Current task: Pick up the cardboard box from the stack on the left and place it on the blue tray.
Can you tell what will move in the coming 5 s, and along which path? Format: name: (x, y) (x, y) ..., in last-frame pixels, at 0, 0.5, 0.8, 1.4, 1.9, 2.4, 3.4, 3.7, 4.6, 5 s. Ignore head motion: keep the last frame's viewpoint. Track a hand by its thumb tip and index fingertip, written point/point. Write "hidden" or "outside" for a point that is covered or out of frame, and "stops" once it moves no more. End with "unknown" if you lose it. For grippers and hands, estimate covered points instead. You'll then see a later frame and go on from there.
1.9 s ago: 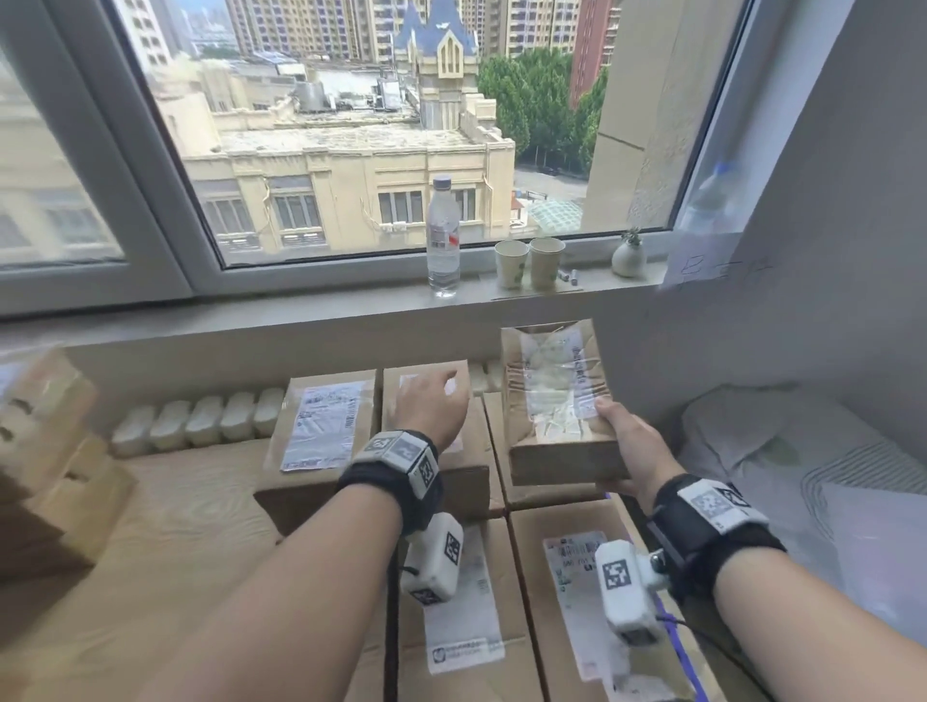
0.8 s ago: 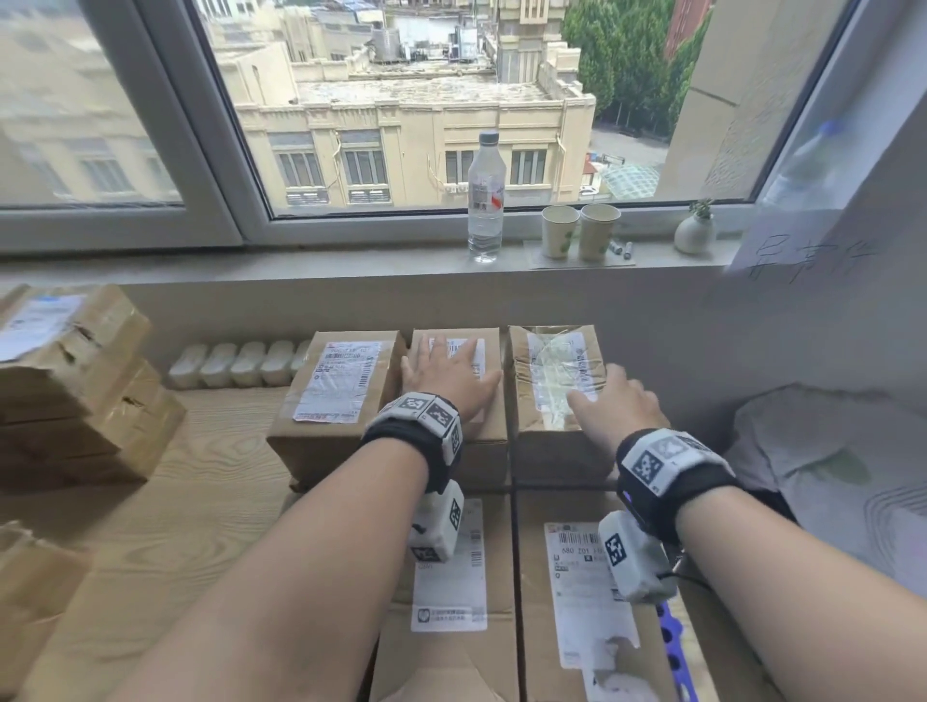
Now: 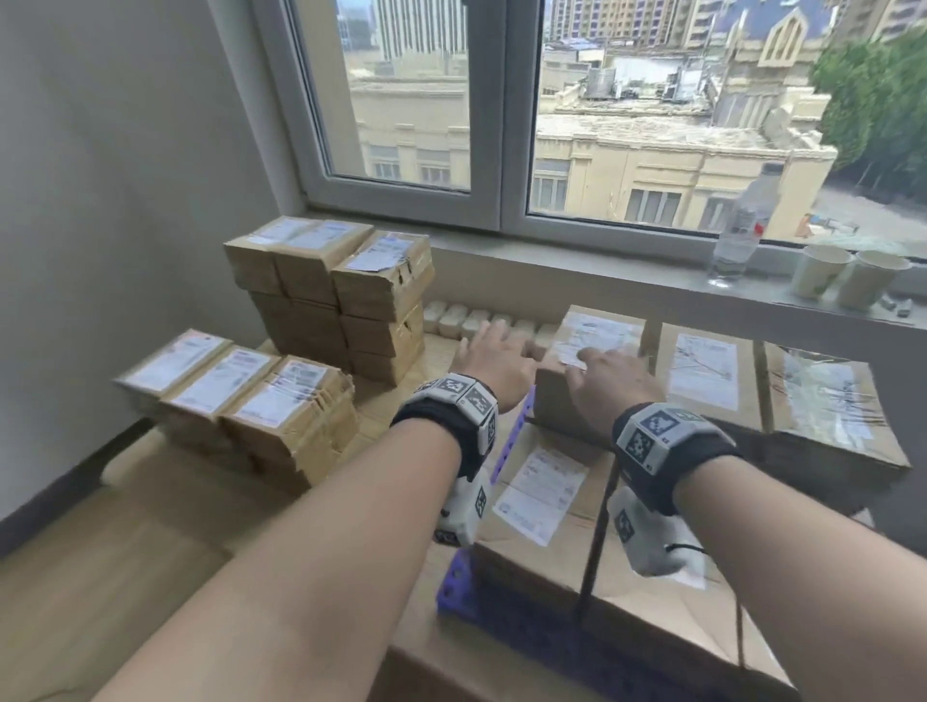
cardboard box with yellow-marked label: (265, 252) (265, 252) (265, 252) (265, 252) (265, 252) (265, 252) (233, 202) (240, 216) (337, 298) (442, 396)
left hand: (524, 357)/(523, 336) (259, 375)/(271, 354) (168, 372)/(186, 355) (179, 298)/(191, 292) (222, 251)/(218, 265) (240, 232)/(260, 272) (190, 208)/(209, 220) (186, 227)/(206, 238) (306, 272)/(328, 295) (412, 355)/(430, 375)
right hand: (570, 365)/(579, 362) (290, 374)/(312, 377) (208, 372)/(230, 375) (193, 306)/(210, 309) (227, 267)/(241, 264) (236, 257)/(251, 242) (207, 185)/(262, 207) (241, 209)/(272, 221) (335, 297)/(352, 303) (453, 399)/(461, 406)

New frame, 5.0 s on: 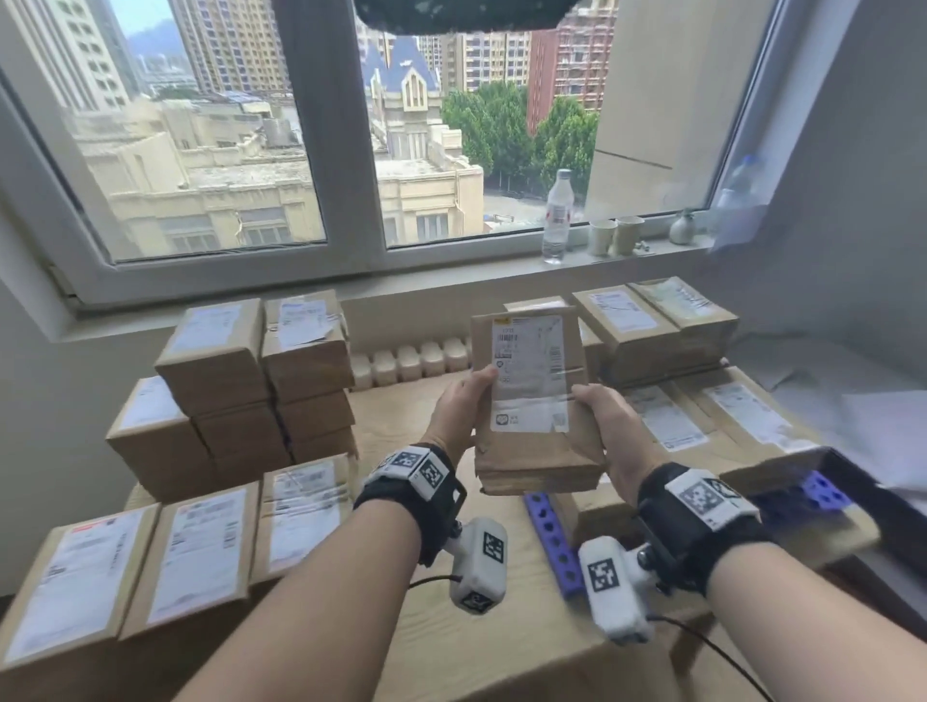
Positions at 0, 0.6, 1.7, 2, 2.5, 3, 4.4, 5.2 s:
cardboard box with yellow-marked label: (535, 398) (612, 424) (591, 425) stops
left hand: (493, 376)/(511, 387) (584, 377)/(574, 399) (570, 386)/(565, 411) (563, 386)/(571, 409) (570, 379)/(562, 417) (554, 402)/(523, 400) (162, 440)/(149, 423) (183, 342)/(155, 343)
right hand: (571, 386)/(564, 394) (648, 409)/(634, 422) (606, 397)/(609, 425) (607, 393)/(610, 422) (605, 393)/(612, 423) (607, 398)/(597, 379) (262, 446)/(271, 441) (232, 340)/(240, 321)

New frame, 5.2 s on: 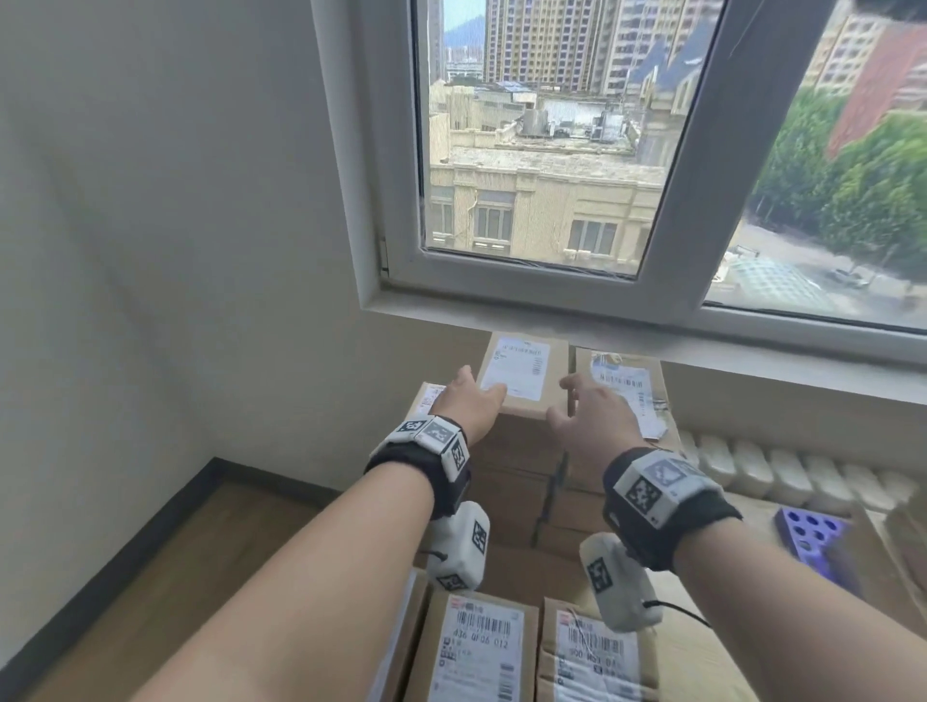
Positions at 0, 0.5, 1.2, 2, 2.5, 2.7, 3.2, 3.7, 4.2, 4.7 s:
plain cardboard box with white label: (521, 379) (500, 383) (476, 405) (654, 557) outside outside outside outside outside outside
left hand: (498, 384)/(463, 367) (480, 390)/(467, 388) (430, 447)/(406, 399) (613, 550)/(556, 520) outside outside unknown
right hand: (554, 405)/(561, 378) (521, 405)/(543, 375) (491, 478)/(530, 418) outside/(811, 672) outside outside unknown

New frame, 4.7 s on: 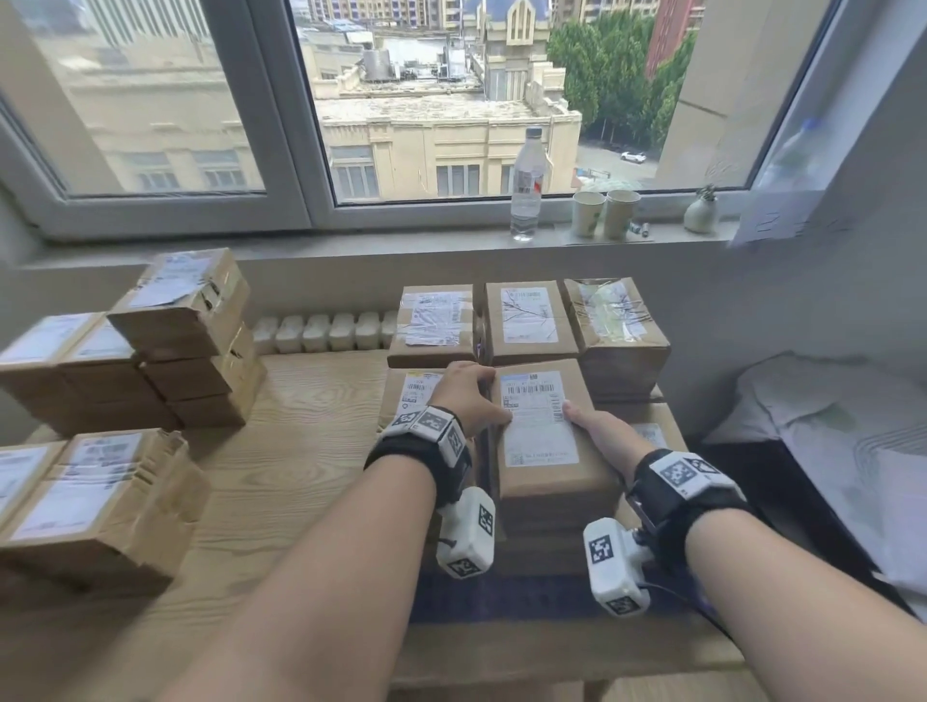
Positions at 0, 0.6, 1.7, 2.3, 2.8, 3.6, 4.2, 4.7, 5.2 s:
plain cardboard box with white label: (547, 439) (540, 432) (557, 414) stops
worn cardboard box with peeling label: (181, 301) (181, 301) (181, 301) (181, 301) (181, 301) (173, 297) (108, 304) (39, 375) (89, 407)
left hand: (508, 414)/(497, 375) (495, 409)/(500, 386) (132, 444)/(153, 427) (41, 413)/(67, 399) (103, 310)/(107, 300) (144, 300)/(157, 312) (64, 289)/(124, 318) outside/(85, 364) (26, 375)/(146, 369)
right hand: (554, 401)/(552, 428) (567, 407)/(582, 382) (198, 436)/(197, 409) (115, 419)/(150, 379) (167, 312)/(204, 305) (161, 291)/(217, 319) (110, 316)/(170, 328) (54, 400)/(115, 399) (105, 429)/(170, 426)

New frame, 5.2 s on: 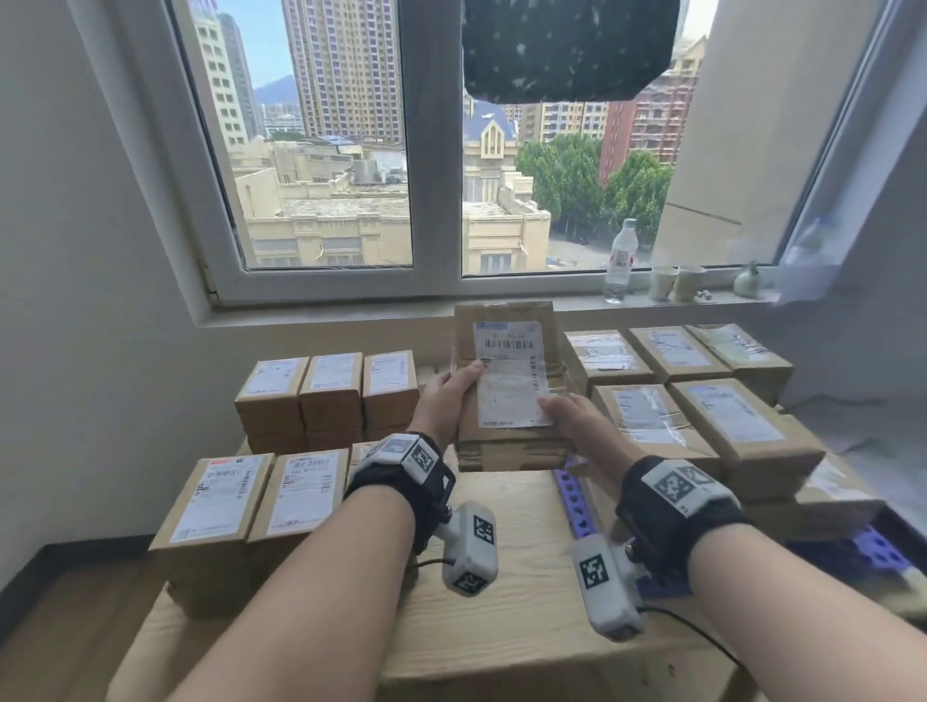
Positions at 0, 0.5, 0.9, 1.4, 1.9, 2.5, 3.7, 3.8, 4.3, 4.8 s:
worn cardboard box with peeling label: (510, 384) (669, 375) (822, 361) (899, 373) (839, 409) (807, 428) (798, 410) stops
left hand: (484, 359)/(480, 373) (651, 348)/(624, 364) (805, 334)/(760, 353) (847, 364)/(865, 374) (797, 371)/(769, 367) (772, 413)/(744, 381) (721, 397)/(703, 383) (703, 402)/(685, 388) (544, 452)/(535, 446) (402, 517)/(400, 502)
right hand: (535, 395)/(537, 403) (712, 379)/(698, 387) (870, 355)/(835, 370) outside/(884, 370) (850, 384)/(824, 409) (816, 393)/(790, 430) (766, 390)/(753, 356) (747, 397)/(731, 363) (592, 464)/(571, 425) (460, 522)/(450, 485)

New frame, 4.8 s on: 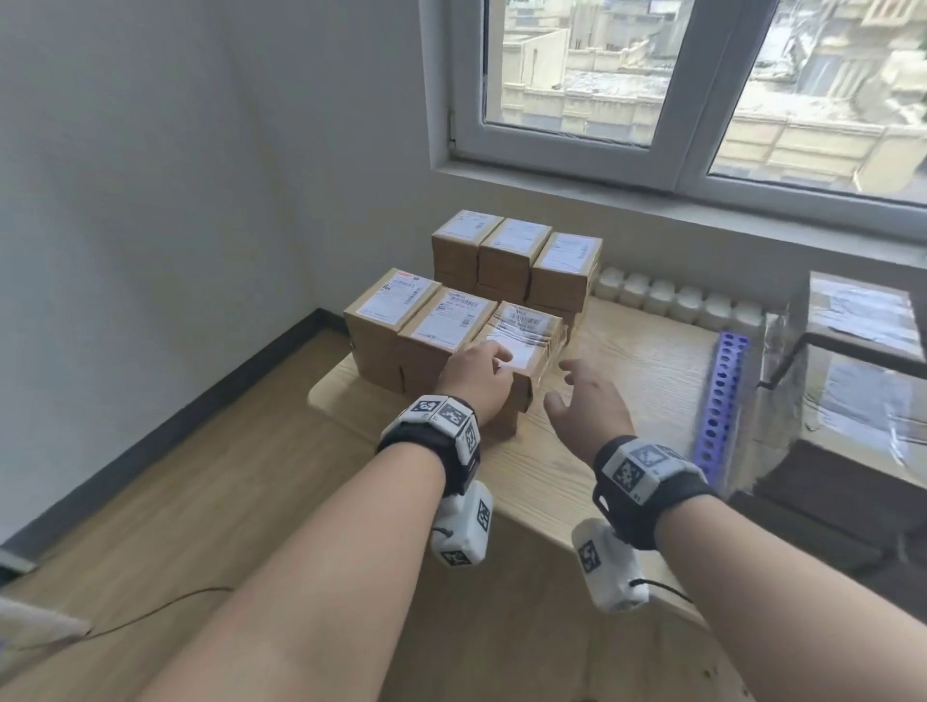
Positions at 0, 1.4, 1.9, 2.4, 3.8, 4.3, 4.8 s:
cardboard box with wrinkled taped label: (521, 350) (520, 355) (532, 353) (576, 344) (905, 275) stops
left hand: (503, 364)/(509, 355) (503, 309)/(512, 301) (518, 302)/(517, 290) (562, 294)/(554, 298) (900, 271)/(858, 291) (907, 274)/(867, 291) (831, 267)/(800, 262)
right hand: (552, 394)/(560, 362) (534, 337)/(533, 349) (553, 328)/(554, 348) (606, 327)/(607, 344) outside/(911, 288) outside/(922, 293) (926, 275)/outside

